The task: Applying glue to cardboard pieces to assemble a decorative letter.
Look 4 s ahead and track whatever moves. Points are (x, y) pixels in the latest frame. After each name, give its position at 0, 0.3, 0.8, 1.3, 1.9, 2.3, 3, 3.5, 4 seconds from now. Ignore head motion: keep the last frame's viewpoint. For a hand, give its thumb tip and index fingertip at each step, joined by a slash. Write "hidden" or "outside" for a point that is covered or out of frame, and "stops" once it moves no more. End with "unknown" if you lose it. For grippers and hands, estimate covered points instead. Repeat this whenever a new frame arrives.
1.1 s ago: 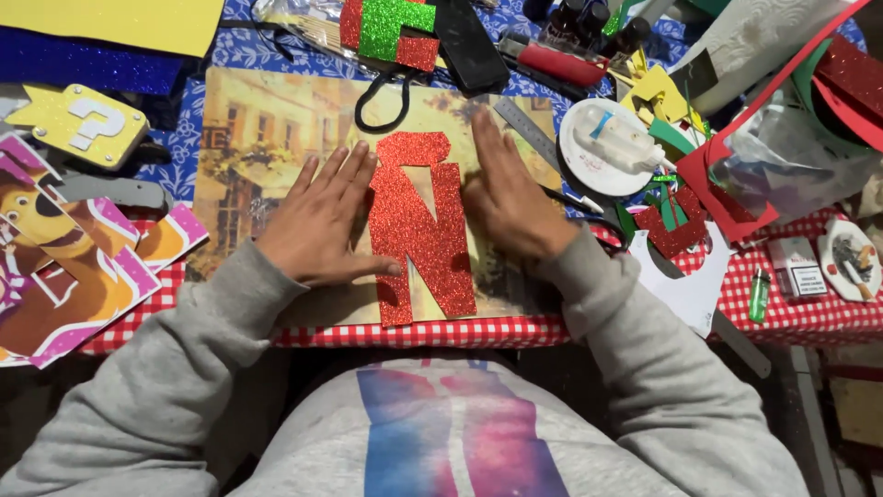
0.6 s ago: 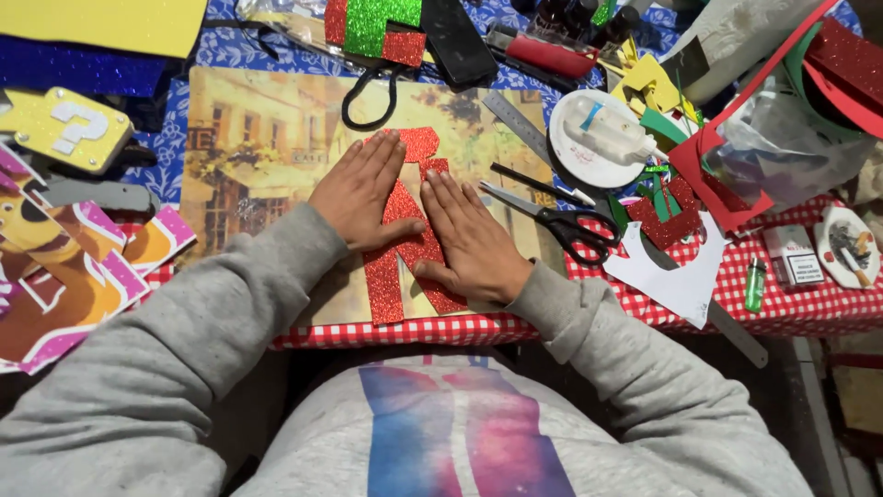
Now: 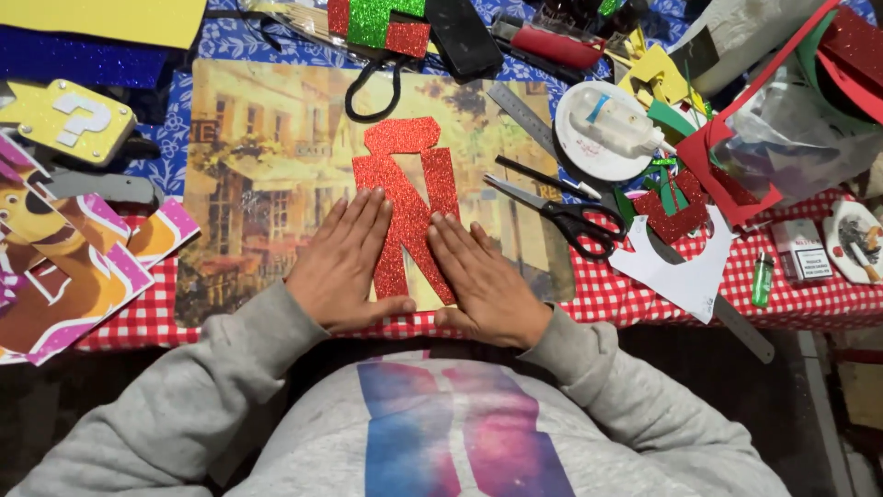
left hand: (412, 309)/(381, 204) (411, 307)/(380, 203) (421, 331)/(398, 236) (402, 227)/(380, 159) (397, 222)/(379, 159) (398, 223)/(379, 167) (396, 264)/(381, 205) stops
right hand: (428, 324)/(434, 229) (425, 320)/(433, 230) (430, 374)/(425, 265) (411, 209)/(420, 133) (376, 189)/(395, 115) (382, 176)/(402, 113) (395, 276)/(414, 195) (394, 256)/(413, 174) (390, 265)/(408, 184)

